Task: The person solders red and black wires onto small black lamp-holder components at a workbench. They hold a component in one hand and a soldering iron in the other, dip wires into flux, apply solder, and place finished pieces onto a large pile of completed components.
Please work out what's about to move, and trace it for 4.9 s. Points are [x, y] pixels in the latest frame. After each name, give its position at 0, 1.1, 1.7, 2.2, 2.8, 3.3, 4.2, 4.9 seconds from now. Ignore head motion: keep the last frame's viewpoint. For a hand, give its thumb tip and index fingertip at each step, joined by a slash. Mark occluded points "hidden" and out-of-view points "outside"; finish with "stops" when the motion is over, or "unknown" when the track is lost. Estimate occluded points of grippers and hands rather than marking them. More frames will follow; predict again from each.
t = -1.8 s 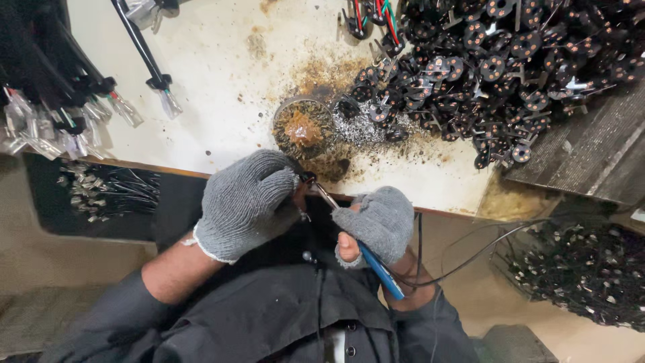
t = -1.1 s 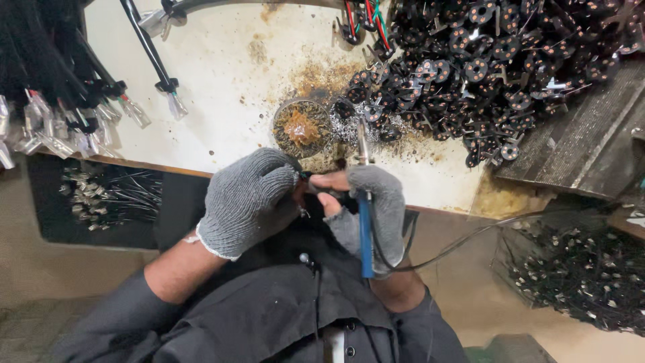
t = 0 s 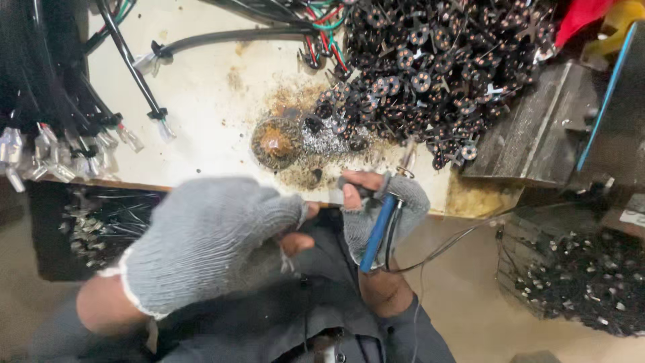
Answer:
blue-handled soldering iron: [388, 209] [328, 201] [328, 197] [333, 210] [340, 208] [383, 229] [363, 242] [351, 237]
black cable with colored wires and clear connectors: [131, 66] [131, 66] [131, 66] [131, 66] [119, 61] [283, 231] [288, 219] [281, 225]
small round black lamp-holder component: [343, 183] [298, 184] [313, 170] [316, 174] [309, 183] stops
left hand: [299, 247]/[301, 212] outside/[250, 335] [225, 354]/[230, 322] [242, 308]/[239, 280] [148, 95]/[94, 49] [239, 279]/[274, 226] [275, 242]/[281, 228] [280, 257]/[272, 240]
right hand: [348, 183]/[383, 176] [305, 184]/[310, 178] [321, 186]/[312, 175] [312, 198]/[309, 183] [309, 187]/[312, 187] [322, 224]/[337, 205] [324, 227]/[315, 227] [301, 242]/[308, 234]

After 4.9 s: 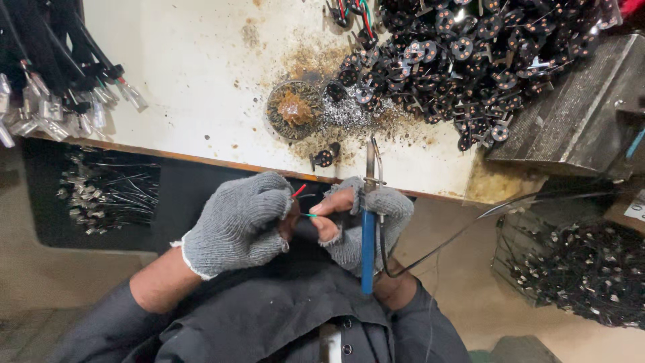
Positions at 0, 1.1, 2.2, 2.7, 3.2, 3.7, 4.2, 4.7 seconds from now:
blue-handled soldering iron: [369, 218] [375, 213] [368, 180] [353, 187] [372, 199] [365, 210] [354, 224] [351, 227]
black cable with colored wires and clear connectors: [296, 201] [292, 204] [238, 112] [229, 155] [290, 172] [297, 175] stops
small round black lamp-holder component: [324, 158] [324, 158] [324, 159] [317, 160] [309, 161] stops
left hand: [291, 235]/[284, 216] [300, 216]/[288, 204] [269, 121]/[244, 114] [259, 151]/[240, 153] [300, 182]/[290, 172] [299, 189]/[293, 174] stops
right hand: [315, 220]/[323, 212] [320, 210]/[339, 202] [332, 162]/[346, 160] [318, 175]/[327, 168] [342, 215]/[345, 181] [335, 213]/[346, 185] [335, 212]/[333, 197] [330, 219]/[328, 202]

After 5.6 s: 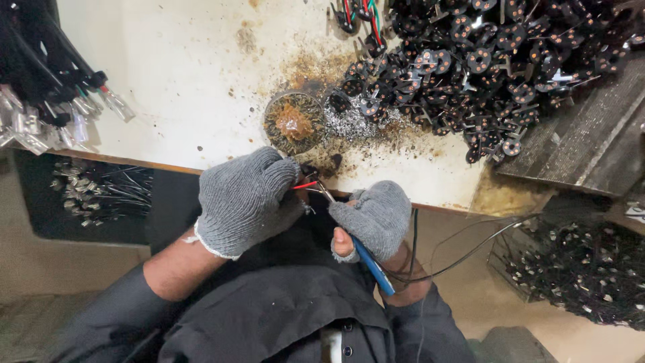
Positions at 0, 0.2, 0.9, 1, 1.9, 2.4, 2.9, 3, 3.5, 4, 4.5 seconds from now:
blue-handled soldering iron: [354, 237] [353, 236] [356, 236] [361, 233] [355, 230] [364, 225] [364, 236] [369, 220] [354, 196] [355, 195] [361, 238]
left hand: [299, 198]/[289, 181] [300, 198]/[290, 181] [301, 197]/[291, 180] [300, 197]/[290, 181] [297, 195]/[291, 180] [299, 194]/[291, 181] [301, 197]/[291, 180] [300, 196]/[291, 180] [296, 195]/[291, 178] [301, 189]/[292, 175] [304, 185]/[291, 181]
right hand: [332, 227]/[334, 210] [333, 225]/[333, 209] [333, 225]/[336, 210] [340, 223]/[343, 207] [329, 215]/[331, 199] [339, 216]/[347, 200] [341, 219]/[344, 205] [344, 206]/[350, 195] [319, 185]/[326, 176] [316, 183]/[331, 177] [335, 231]/[343, 206]

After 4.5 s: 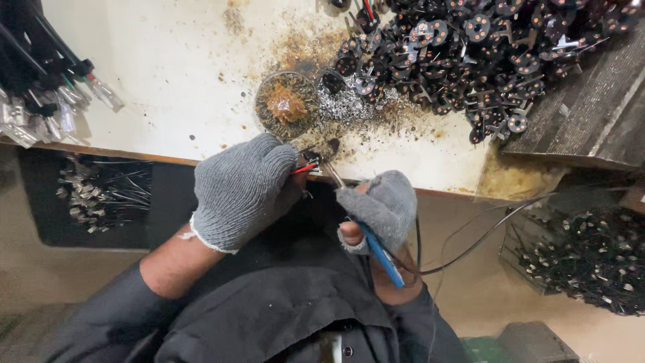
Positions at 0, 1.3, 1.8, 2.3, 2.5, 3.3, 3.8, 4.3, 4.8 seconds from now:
blue-handled soldering iron: [363, 224] [382, 185] [368, 182] [377, 185] [375, 194] [394, 176] [389, 174] [372, 193] [341, 190]
black cable with colored wires and clear connectors: [298, 169] [300, 172] [301, 174] [308, 187] [295, 190] [228, 110] [227, 110] [279, 203] [292, 170]
small round black lamp-holder component: [312, 159] [311, 159] [311, 159] [317, 168] [297, 150] [235, 61] [238, 60] [315, 178] [305, 171]
left hand: [302, 173]/[289, 170] [300, 182]/[291, 169] [304, 186]/[290, 171] [302, 203]/[302, 192] [301, 212]/[294, 201] [262, 118]/[242, 115] [260, 121]/[242, 119] [298, 230]/[284, 218] [291, 201]/[281, 188]
right hand: [335, 218]/[344, 193] [343, 170]/[356, 171] [311, 175]/[345, 154] [319, 195]/[371, 163] [319, 206]/[357, 178] [342, 162]/[395, 157] [339, 160]/[389, 154] [309, 200]/[324, 166] [309, 177]/[307, 165]

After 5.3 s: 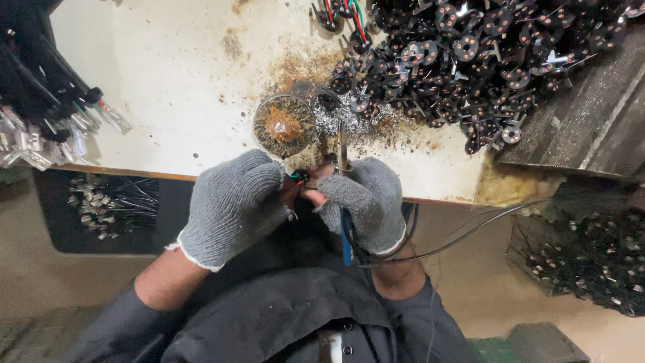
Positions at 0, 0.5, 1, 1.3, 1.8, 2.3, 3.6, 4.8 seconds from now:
blue-handled soldering iron: [345, 199] [342, 201] [355, 237] [350, 238] [350, 237] [359, 237] [358, 236] [367, 197]
small round black lamp-holder component: [301, 176] [301, 178] [303, 175] [303, 175] [304, 174] [303, 174] [303, 174] [314, 171]
left hand: [292, 202]/[278, 186] [297, 190]/[282, 185] [296, 187]/[283, 186] [297, 188]/[284, 185] [299, 188]/[288, 182] [299, 185]/[288, 181] [300, 184]/[286, 183] [299, 189]/[286, 186]
right hand: [307, 192]/[321, 183] [305, 192]/[315, 181] [324, 237]/[328, 210] [326, 231]/[323, 221] [329, 229]/[323, 214] [335, 228]/[335, 211] [333, 227]/[333, 210] [321, 180]/[336, 169]

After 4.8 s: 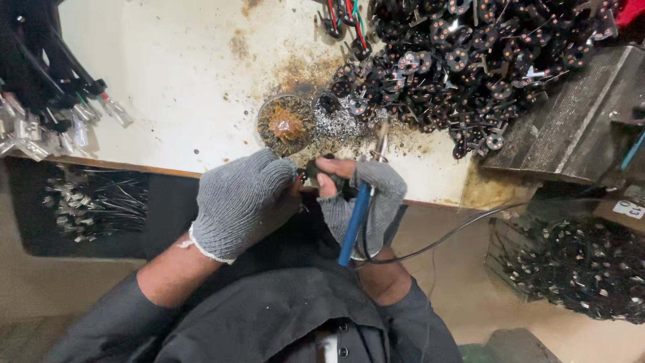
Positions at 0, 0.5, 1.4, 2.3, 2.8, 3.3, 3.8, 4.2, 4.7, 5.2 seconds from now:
blue-handled soldering iron: [363, 197] [349, 201] [353, 202] [372, 203] [380, 206] [369, 197] [383, 188] [366, 184] [323, 185] hidden
black cable with colored wires and clear connectors: [299, 176] [300, 181] [242, 198] [316, 189] [313, 191] [316, 194] [314, 177] [308, 172] hidden hidden
small round black lamp-holder component: [311, 170] [307, 177] [291, 173] [352, 196] [357, 200] [350, 199] [334, 162] hidden hidden hidden
left hand: [296, 189]/[283, 185] [295, 186]/[283, 181] [220, 218]/[223, 201] [308, 200]/[301, 182] [308, 214]/[299, 192] [289, 217]/[302, 195] [299, 200]/[308, 177] [304, 185]/[287, 181] [269, 196]/[261, 186] [356, 179]/[357, 168]
right hand: [319, 179]/[334, 168] [313, 180]/[312, 172] [318, 182]/[332, 171] [324, 185]/[350, 183] [326, 185]/[345, 184] [316, 204]/[345, 184] [339, 164]/[353, 157] [328, 164]/[339, 169] [305, 168]/[331, 142] [352, 183]/[377, 162]

